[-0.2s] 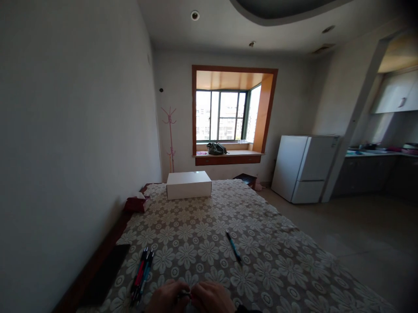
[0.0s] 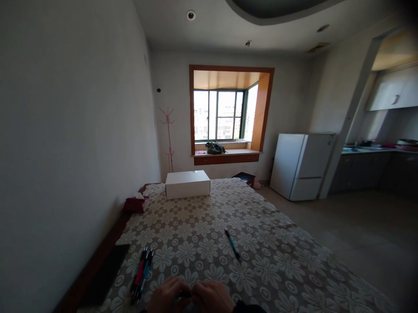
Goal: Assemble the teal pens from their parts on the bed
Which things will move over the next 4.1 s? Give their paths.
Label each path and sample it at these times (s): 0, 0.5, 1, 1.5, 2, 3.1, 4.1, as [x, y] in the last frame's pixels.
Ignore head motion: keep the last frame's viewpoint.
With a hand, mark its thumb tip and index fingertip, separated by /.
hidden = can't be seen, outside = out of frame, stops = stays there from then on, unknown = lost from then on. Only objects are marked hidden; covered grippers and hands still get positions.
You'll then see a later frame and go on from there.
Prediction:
left hand: [189, 301]/[189, 301] [187, 297]/[185, 308] [186, 295]/[186, 298] [186, 292]/[184, 302] [190, 299]/[188, 296] [186, 292]/[184, 301] [188, 299]/[187, 298]
right hand: [194, 300]/[194, 300] [194, 302]/[196, 303] [193, 295]/[194, 296] [196, 298]/[190, 290] [198, 295]/[195, 295] stops

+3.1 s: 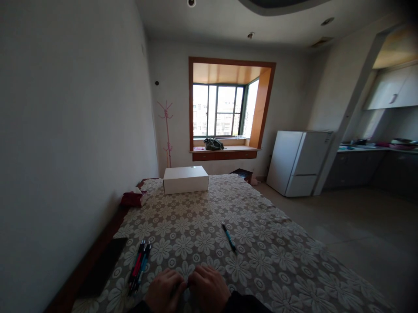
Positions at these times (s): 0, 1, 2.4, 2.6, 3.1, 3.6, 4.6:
left hand: [183, 283]/[181, 291] [185, 289]/[184, 289] [175, 293]/[182, 287] [176, 289]/[181, 287] [175, 288]/[179, 288] [177, 287]/[184, 285] [182, 284]/[183, 283]
right hand: [194, 287]/[191, 287] [194, 287]/[191, 288] [196, 285]/[190, 282] [197, 281]/[193, 281] [203, 271]/[198, 275] [200, 284]/[191, 278] [194, 284]/[189, 284]

